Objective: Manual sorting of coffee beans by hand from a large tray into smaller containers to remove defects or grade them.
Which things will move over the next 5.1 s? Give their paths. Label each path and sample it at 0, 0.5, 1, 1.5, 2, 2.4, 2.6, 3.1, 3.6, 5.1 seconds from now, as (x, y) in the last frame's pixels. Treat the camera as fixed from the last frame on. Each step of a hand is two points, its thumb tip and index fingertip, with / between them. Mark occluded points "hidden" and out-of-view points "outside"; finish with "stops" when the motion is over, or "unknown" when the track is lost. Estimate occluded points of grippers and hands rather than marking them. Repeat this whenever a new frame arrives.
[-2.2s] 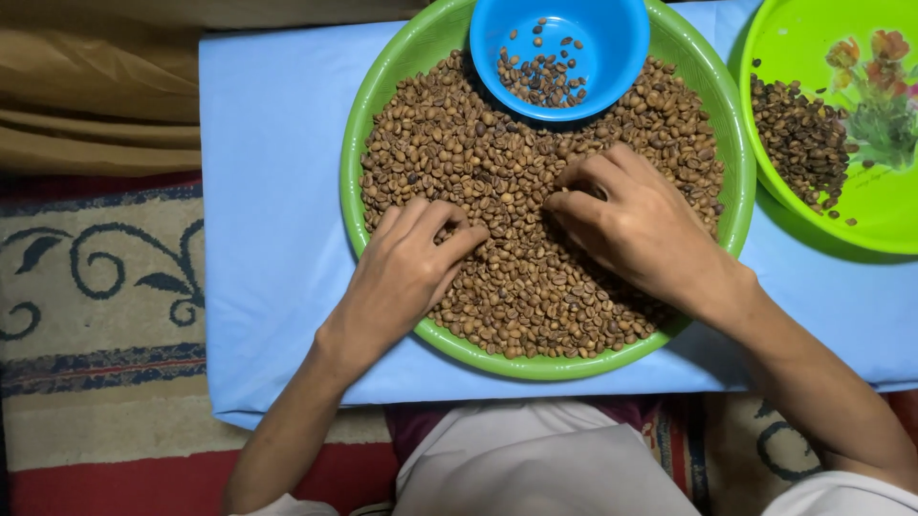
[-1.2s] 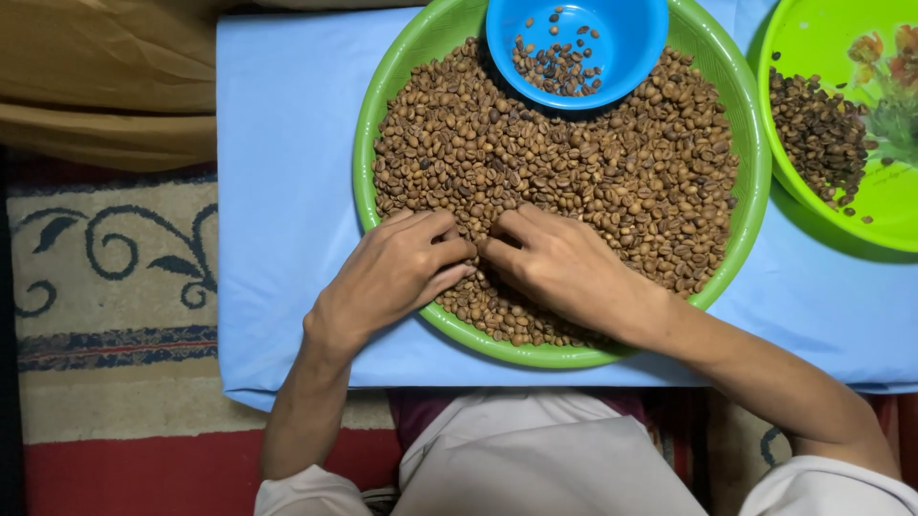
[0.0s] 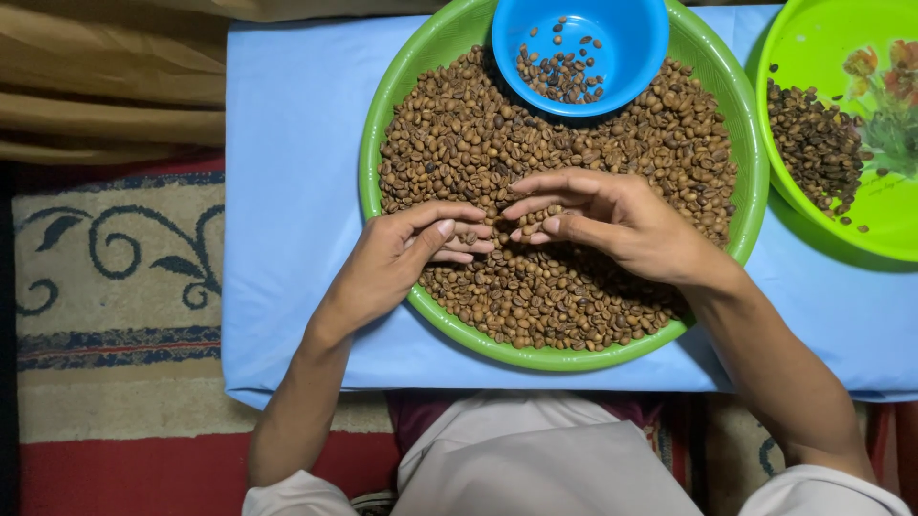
left hand: (451, 226)/(482, 205) (453, 225)/(483, 197) (470, 246)/(489, 203) (474, 240)/(489, 229) (465, 301)/(458, 263) (456, 273)/(466, 255) (458, 265)/(475, 253) (429, 241)/(460, 207) (423, 246)/(453, 202) (458, 271)/(461, 259)
right hand: (564, 221)/(520, 184) (569, 215)/(522, 176) (542, 224)/(523, 212) (536, 222)/(515, 221) (491, 278)/(466, 276) (496, 240)/(483, 240) (513, 234)/(492, 223) (517, 223)/(481, 212) (518, 222)/(481, 217) (488, 238)/(476, 236)

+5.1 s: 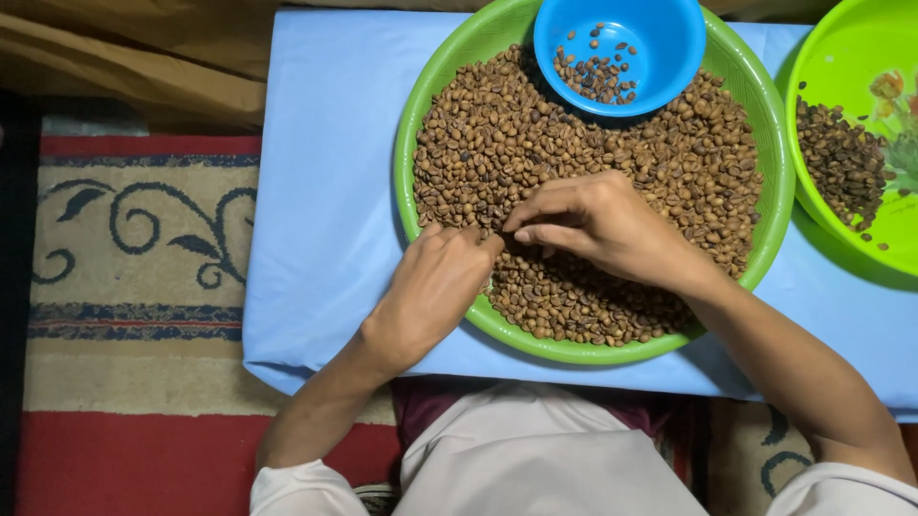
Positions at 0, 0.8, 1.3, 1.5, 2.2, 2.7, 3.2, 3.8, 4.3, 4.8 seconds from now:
handful of coffee beans: hidden (535, 232) (532, 213) (532, 211) hidden hidden hidden hidden hidden hidden
left hand: (482, 265)/(486, 252) (476, 242)/(496, 222) (466, 228)/(491, 201) (464, 235)/(488, 202) (473, 238)/(494, 214) (484, 236)/(496, 212) (485, 222)/(498, 201) (467, 212)/(465, 208) (465, 218)/(466, 212) (461, 219)/(465, 211)
right hand: (526, 230)/(513, 227) (541, 213)/(507, 207) (558, 214)/(507, 192) (551, 212)/(509, 194) (563, 184)/(513, 174) (582, 145)/(541, 142) (545, 193)/(521, 196) (481, 281)/(476, 283) (479, 266)/(484, 268) (485, 271)/(487, 268)

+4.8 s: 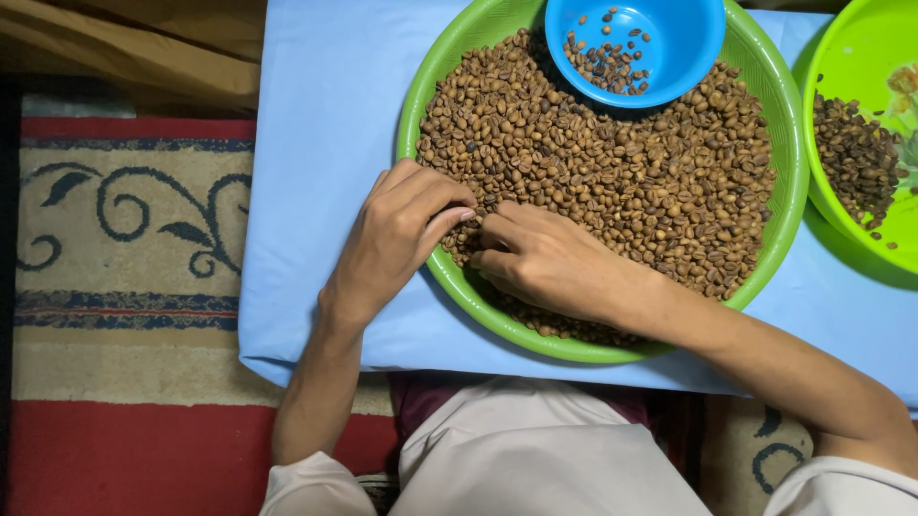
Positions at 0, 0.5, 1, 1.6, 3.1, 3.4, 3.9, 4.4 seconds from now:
left hand: (468, 208)/(472, 200) (465, 210)/(466, 206) (471, 237)/(478, 225) (465, 214)/(471, 206) (470, 218)/(474, 211) (475, 232)/(488, 225) (478, 238)/(490, 228) (470, 222)/(477, 214)
right hand: (490, 262)/(492, 258) (487, 256)/(493, 248) (521, 238)/(520, 232) (514, 230)/(503, 228) (508, 236)/(511, 236) (520, 221)/(530, 222) (529, 225)/(507, 228) (534, 225)/(511, 223)

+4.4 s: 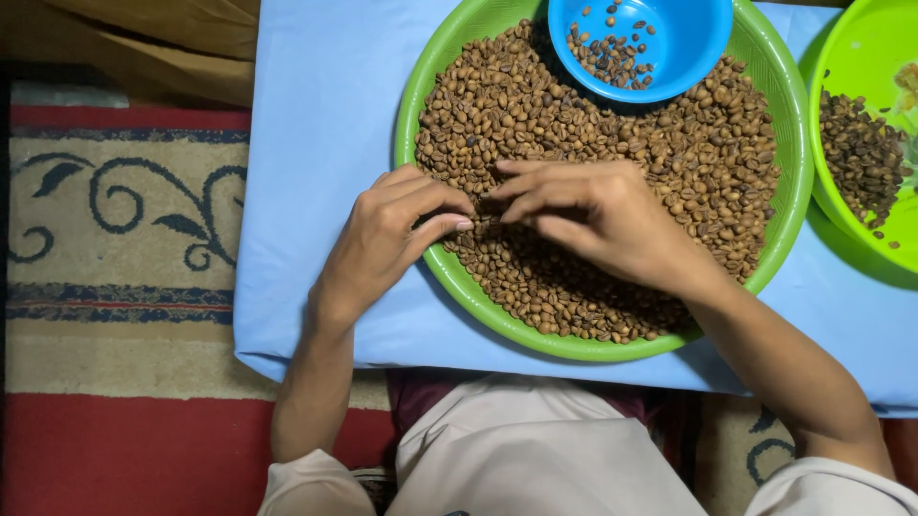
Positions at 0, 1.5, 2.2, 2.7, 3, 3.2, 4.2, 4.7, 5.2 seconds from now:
left hand: (468, 217)/(474, 209) (461, 209)/(473, 198) (462, 209)/(474, 198) (466, 213)/(471, 201) (475, 219)/(484, 202) (523, 152)/(533, 142) (446, 237)/(450, 215) (446, 259)/(466, 225) (451, 245)/(484, 205)
right hand: (533, 220)/(509, 219) (580, 206)/(504, 166) (578, 187)/(505, 156) (567, 181)/(537, 167) (548, 223)/(534, 194) (584, 186)/(580, 171) (499, 217)/(495, 204) (477, 267)/(476, 263) (528, 225)/(523, 232)

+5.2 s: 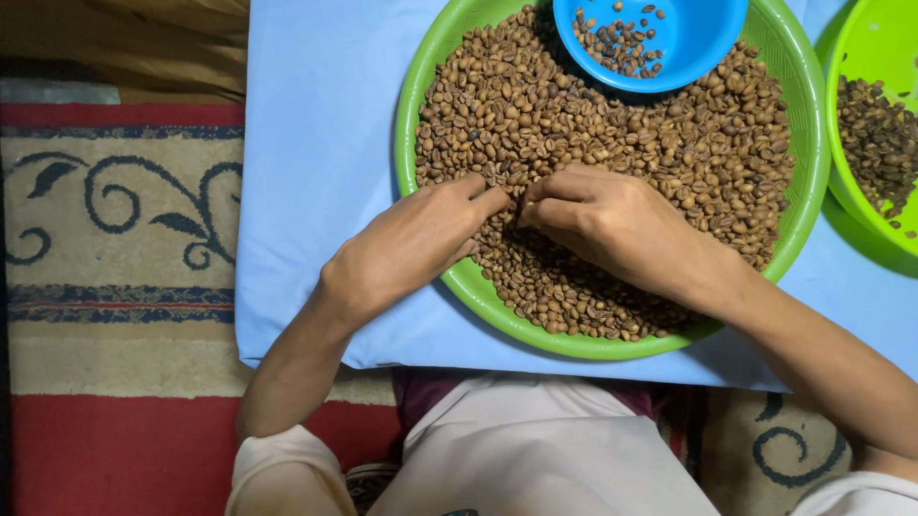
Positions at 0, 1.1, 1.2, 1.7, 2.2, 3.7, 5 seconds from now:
left hand: (464, 239)/(498, 196) (456, 206)/(478, 196) (456, 206)/(478, 199) (451, 197)/(477, 186) (454, 197)/(476, 188) (491, 251)/(510, 236) (476, 184)/(503, 161)
right hand: (544, 216)/(539, 224) (534, 203)/(530, 205) (523, 212)/(517, 214) (478, 244)/(466, 235) (513, 229)/(501, 228) (577, 210)/(537, 175) (619, 181)/(544, 129)

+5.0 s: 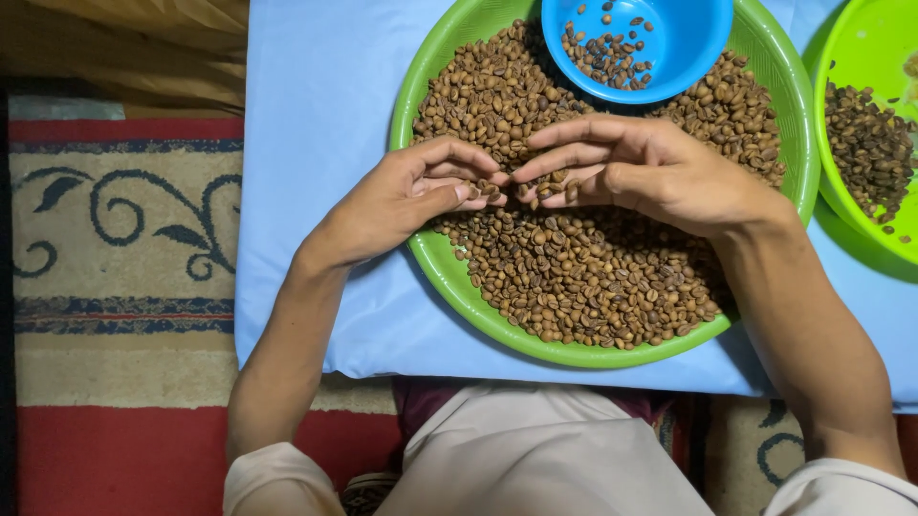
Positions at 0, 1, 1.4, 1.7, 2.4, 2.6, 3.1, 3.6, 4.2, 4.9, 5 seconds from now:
handful of coffee beans: (485, 189) (483, 170) (475, 173) (473, 171) hidden hidden hidden hidden hidden hidden hidden
left hand: (467, 192)/(493, 170) (459, 180)/(482, 142) (464, 185)/(486, 147) (470, 196)/(492, 159) (488, 243)/(498, 222) (479, 255)/(486, 237) (486, 259)/(496, 250) (478, 239)/(496, 235) (474, 250)/(494, 231) (463, 219)/(476, 197) (460, 213)/(467, 199)
right hand: (603, 187)/(531, 139) (631, 155)/(567, 104) (599, 168)/(565, 138) (566, 213)/(540, 185) (516, 243)/(507, 224) (528, 244)/(524, 227) (553, 226)/(541, 211) (556, 222)/(543, 209) (555, 234)/(534, 216) (542, 251)/(524, 229) (525, 268)/(513, 254)

